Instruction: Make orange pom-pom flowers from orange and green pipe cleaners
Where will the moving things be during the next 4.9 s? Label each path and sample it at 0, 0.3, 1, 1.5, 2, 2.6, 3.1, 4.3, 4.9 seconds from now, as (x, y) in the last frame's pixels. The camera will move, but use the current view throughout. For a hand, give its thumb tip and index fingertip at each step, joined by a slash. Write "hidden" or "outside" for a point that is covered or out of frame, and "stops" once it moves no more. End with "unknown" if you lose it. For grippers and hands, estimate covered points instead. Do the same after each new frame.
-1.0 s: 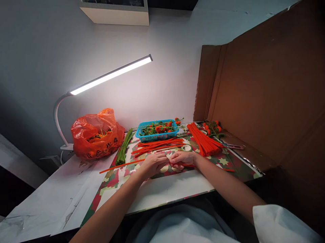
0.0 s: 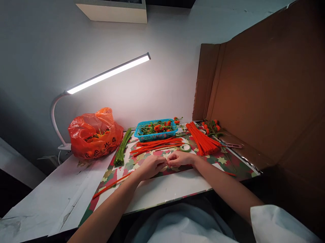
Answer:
left hand: (165, 163)/(164, 169) (164, 165)/(163, 169) (164, 160)/(163, 165) (163, 159)/(161, 164) (162, 160)/(161, 165) (160, 160)/(161, 160) (161, 159)/(162, 162) (150, 149)/(148, 144) (141, 142)/(144, 133)
right hand: (168, 165)/(172, 168) (170, 165)/(172, 168) (167, 160)/(167, 164) (168, 160)/(167, 163) (167, 161)/(168, 163) (165, 158)/(167, 162) (165, 159)/(167, 162) (165, 162)/(166, 164) (165, 162)/(166, 164)

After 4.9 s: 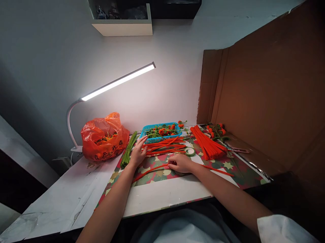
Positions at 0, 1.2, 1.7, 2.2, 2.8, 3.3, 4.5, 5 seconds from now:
long orange pipe cleaner: (170, 164) (180, 140) (185, 150) (188, 154) (193, 155) (195, 154) stops
thin wooden stick: (167, 153) (166, 153) (170, 153) (163, 152) (159, 137) (155, 137) stops
left hand: (146, 145)/(149, 137) (157, 155)/(158, 153) (162, 156)/(161, 152) (164, 156)/(163, 152) (160, 148)/(161, 146) (152, 144)/(156, 144) (150, 144)/(153, 143) (151, 144)/(154, 143)
right hand: (169, 165)/(170, 167) (183, 142)/(184, 146) (188, 145)/(193, 150) (163, 160)/(161, 150) (171, 149)/(173, 156) (170, 152)/(174, 158) (171, 154)/(176, 159) (172, 152)/(177, 158)

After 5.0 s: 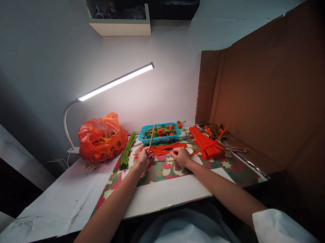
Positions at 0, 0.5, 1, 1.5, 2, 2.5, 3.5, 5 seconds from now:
long orange pipe cleaner: (196, 153) (196, 153) (199, 151) (200, 155) (203, 157) (204, 160) (206, 159) (208, 156)
thin wooden stick: (152, 137) (156, 139) (161, 141) (167, 145) (175, 151) (177, 154) (180, 159) (180, 170)
right hand: (171, 152)/(176, 158) (171, 152)/(175, 158) (173, 149)/(178, 154) (169, 153)/(167, 154) (163, 156)/(164, 153) (168, 159)/(166, 157) (166, 162)/(167, 162) (169, 162)/(174, 164)

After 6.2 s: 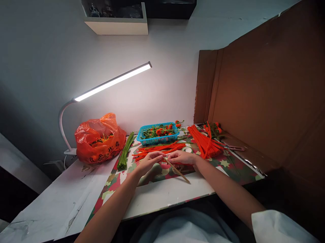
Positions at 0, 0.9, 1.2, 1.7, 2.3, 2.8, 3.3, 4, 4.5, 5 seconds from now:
long orange pipe cleaner: (206, 155) (206, 153) (206, 153) (207, 152) (207, 152) (207, 152) (207, 152) (205, 153) (211, 151) (212, 150)
thin wooden stick: (177, 170) (179, 170) (180, 166) (179, 167) (174, 152) (173, 154) (176, 155) (178, 169) (167, 152) (171, 141)
left hand: (164, 156)/(166, 157) (163, 159)/(164, 160) (165, 162)/(166, 159) (164, 158)/(166, 159) (164, 159)/(163, 159) (165, 156)/(163, 159) (165, 156)/(163, 159) (168, 163)/(164, 165) (167, 158)/(163, 160) (163, 151)/(165, 153)
right hand: (168, 161)/(171, 165) (167, 161)/(168, 162) (168, 161)/(169, 162) (168, 162)/(169, 162) (167, 160)/(169, 161) (167, 160)/(168, 162) (168, 160)/(169, 162) (169, 159)/(170, 163) (166, 156)/(167, 159) (164, 153)/(163, 155)

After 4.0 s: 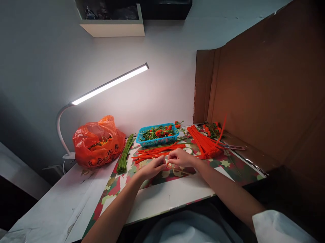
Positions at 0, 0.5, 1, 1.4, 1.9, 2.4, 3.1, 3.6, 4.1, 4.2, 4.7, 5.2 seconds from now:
long orange pipe cleaner: (206, 153) (211, 152) (212, 150) (212, 149) (213, 149) (213, 151) (213, 150) (220, 154) (221, 156) (221, 156) stops
thin wooden stick: (179, 171) (167, 153) (171, 143) (171, 143) (178, 153) (181, 169) (168, 154) (171, 145) (173, 145) (174, 147) (178, 163) (177, 168)
left hand: (168, 165)/(164, 167) (167, 160)/(163, 162) (163, 152)/(165, 155) (163, 152)/(161, 158) (167, 160)/(162, 163) (168, 167)/(162, 169) (166, 158)/(162, 163) (162, 152)/(163, 153) (162, 152)/(158, 158) (163, 154)/(158, 159) (165, 162)/(159, 166) (165, 165)/(159, 168)
right hand: (169, 161)/(170, 165) (166, 157)/(167, 160) (164, 155)/(163, 157) (163, 154)/(164, 157) (168, 165)/(171, 165) (167, 168)/(169, 168) (167, 157)/(168, 159) (166, 156)/(165, 157) (164, 156)/(164, 157) (165, 158)/(165, 159) (165, 163)/(169, 162) (165, 165)/(169, 164)

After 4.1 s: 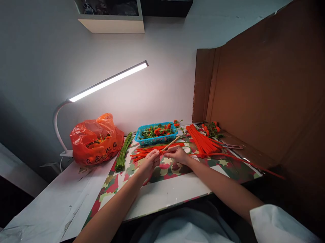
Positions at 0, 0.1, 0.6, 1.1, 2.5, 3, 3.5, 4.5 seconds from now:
long orange pipe cleaner: (218, 155) (218, 155) (217, 157) (218, 157) (218, 157) (210, 155) (217, 158) (215, 158)
thin wooden stick: (171, 143) (173, 145) (176, 162) (175, 166) (170, 146) (169, 139) (177, 158) (170, 146)
left hand: (161, 151)/(156, 157) (161, 152)/(156, 157) (163, 160)/(157, 164) (164, 163)/(157, 167) (163, 155)/(162, 161) (158, 148)/(160, 154) (162, 159)/(157, 169) (163, 154)/(163, 162)
right hand: (163, 155)/(162, 156) (163, 156)/(163, 158) (164, 162)/(168, 160) (164, 164)/(167, 162) (165, 152)/(166, 155) (163, 150)/(164, 154) (165, 161)/(168, 161) (165, 151)/(166, 153)

